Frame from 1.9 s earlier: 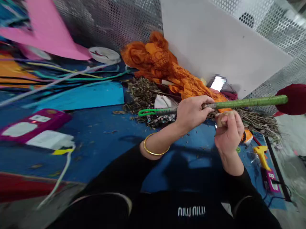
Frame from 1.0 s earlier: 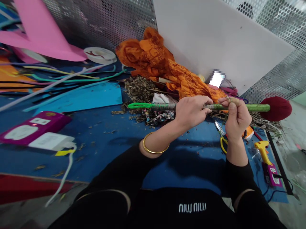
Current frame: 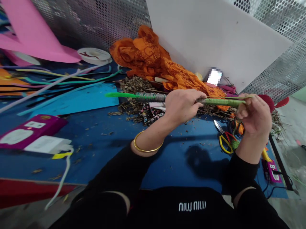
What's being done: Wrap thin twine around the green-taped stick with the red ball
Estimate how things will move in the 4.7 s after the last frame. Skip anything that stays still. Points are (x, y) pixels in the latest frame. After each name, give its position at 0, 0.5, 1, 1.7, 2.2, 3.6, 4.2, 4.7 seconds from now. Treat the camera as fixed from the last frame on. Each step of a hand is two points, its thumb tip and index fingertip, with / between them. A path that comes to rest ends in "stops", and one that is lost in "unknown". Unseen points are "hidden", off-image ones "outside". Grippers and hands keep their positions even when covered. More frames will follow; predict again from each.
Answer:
green-taped stick with red ball: (203, 101) (193, 97) (208, 96) (210, 91) (212, 97) (209, 106) (208, 106) (196, 94)
thin green twine: (232, 97) (242, 98) (234, 99) (212, 103) (207, 106) (222, 96) (224, 98) (258, 101)
left hand: (200, 103)/(205, 99) (186, 98)/(190, 93) (195, 100)/(198, 95) (199, 98)/(204, 92) (202, 102)/(206, 96) (204, 106)/(212, 103) (206, 106)/(212, 105) (192, 96)/(198, 92)
right hand: (250, 98)/(246, 104) (272, 97)/(270, 102) unknown

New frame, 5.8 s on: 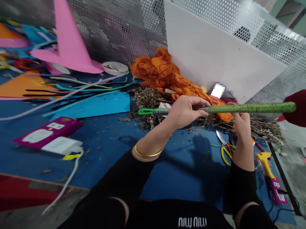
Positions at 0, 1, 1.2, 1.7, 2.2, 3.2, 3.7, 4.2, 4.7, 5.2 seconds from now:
green-taped stick with red ball: (215, 109) (214, 107) (215, 109) (214, 110) (213, 114) (210, 120) (191, 101) (204, 108) (219, 106) (219, 108)
thin green twine: hidden (218, 117) (219, 119) (225, 116) (227, 111) (223, 109) (255, 110) (236, 112) (214, 115) (219, 117)
left hand: (207, 114)/(210, 109) (207, 111)/(209, 107) (208, 113)/(209, 110) (206, 114)/(208, 111) (208, 117)/(209, 114) (207, 120)/(212, 118) (188, 102)/(190, 99) (194, 111)/(195, 106) (208, 112)/(210, 106) (209, 112)/(212, 107)

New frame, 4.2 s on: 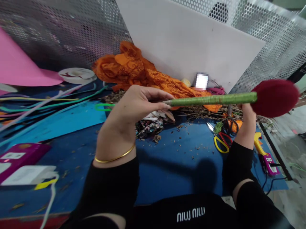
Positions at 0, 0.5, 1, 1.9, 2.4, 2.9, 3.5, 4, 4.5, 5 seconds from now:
green-taped stick with red ball: (184, 102) (199, 96) (201, 98) (205, 101) stops
thin green twine: (221, 99) (197, 107) (199, 108) (206, 127) hidden hidden hidden hidden hidden (208, 110)
left hand: (173, 106)/(174, 101) (189, 105)/(191, 98) (192, 105)/(195, 99) (195, 107)/(196, 95) (182, 84)/(193, 90) (166, 71)/(188, 81) (165, 72)/(178, 94) (174, 79)/(183, 81) (195, 103)/(190, 97) (195, 108)/(195, 102)
right hand: (239, 95)/(240, 101) (188, 109)/(188, 102) (204, 107)/(200, 116) (214, 89)/(214, 106) (217, 91)/(217, 103) (218, 92)/(216, 102) (217, 92)/(217, 101) (216, 92)/(217, 104) (216, 93)/(216, 104) (215, 89)/(216, 104)

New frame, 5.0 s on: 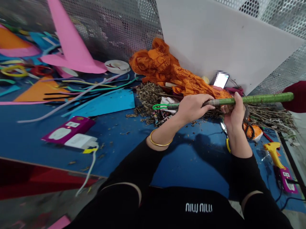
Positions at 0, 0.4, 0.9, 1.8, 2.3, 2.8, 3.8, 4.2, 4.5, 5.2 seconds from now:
green-taped stick with red ball: (225, 102) (220, 97) (219, 100) (211, 111) (212, 111) (212, 111) (203, 98) (220, 98) (216, 92) (219, 98)
thin green twine: (225, 111) (224, 107) (223, 109) (222, 101) (222, 104) (225, 102) (218, 109) (214, 113) (221, 103) (214, 110)
left hand: (212, 107)/(213, 101) (210, 102)/(212, 95) (210, 103)/(213, 98) (209, 112)/(215, 108) (212, 113)/(213, 109) (214, 111)/(217, 110) (196, 98)/(202, 95) (209, 102)/(215, 95) (206, 98)/(212, 90) (210, 100)/(213, 97)
right hand: (236, 90)/(234, 105) (232, 95)/(232, 111) (229, 100)/(226, 115) (225, 92)/(225, 97) (224, 92)/(224, 96) (226, 93)/(227, 100) (263, 100)/(262, 102) (225, 97)/(220, 95) (218, 105)/(216, 112) (214, 116)/(211, 125)

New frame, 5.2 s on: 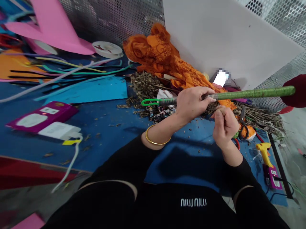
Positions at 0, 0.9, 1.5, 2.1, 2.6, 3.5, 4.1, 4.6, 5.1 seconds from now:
green-taped stick with red ball: (221, 96) (216, 103) (212, 105) (193, 83) (207, 90) (217, 94) (217, 98) (214, 105) (212, 108)
thin green twine: (217, 108) (230, 95) (229, 95) (266, 96) (245, 103) (221, 103) (210, 108) (228, 105) (225, 100)
left hand: (212, 98)/(214, 95) (211, 104)/(214, 99) (212, 106)/(218, 102) (187, 83)/(191, 78) (198, 92)/(200, 87) (213, 98)/(214, 94) (208, 99)/(212, 95) (210, 106)/(214, 102) (212, 108)/(221, 103)
right hand: (216, 114)/(213, 122) (234, 99)/(225, 97) (231, 95)/(224, 101) (291, 103)/(287, 106) (253, 102)/(252, 106) (226, 104)/(216, 111) (210, 112)/(209, 120) (234, 94)/(224, 98) (228, 91)/(221, 95)

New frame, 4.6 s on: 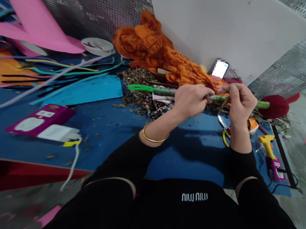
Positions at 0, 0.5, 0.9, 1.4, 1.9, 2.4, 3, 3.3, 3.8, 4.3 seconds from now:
green-taped stick with red ball: (212, 98) (211, 101) (211, 102) (203, 91) (195, 85) (213, 85) (214, 84) (214, 87) (212, 88) (213, 95)
thin green twine: (226, 97) (224, 92) (223, 92) (238, 87) (246, 88) (239, 88) (220, 91) (215, 94) (228, 90) (224, 86)
left hand: (208, 99)/(212, 94) (210, 101)/(220, 95) (212, 101)/(218, 100) (204, 94)/(209, 90) (186, 84)/(195, 82) (201, 89)/(210, 82) (206, 86)/(210, 82) (206, 89)/(210, 85) (205, 90)/(208, 87) (207, 96)/(209, 92)
right hand: (232, 84)/(222, 89) (226, 82)/(219, 87) (225, 82)/(219, 88) (250, 82)/(246, 92) (283, 90)/(280, 94) unknown

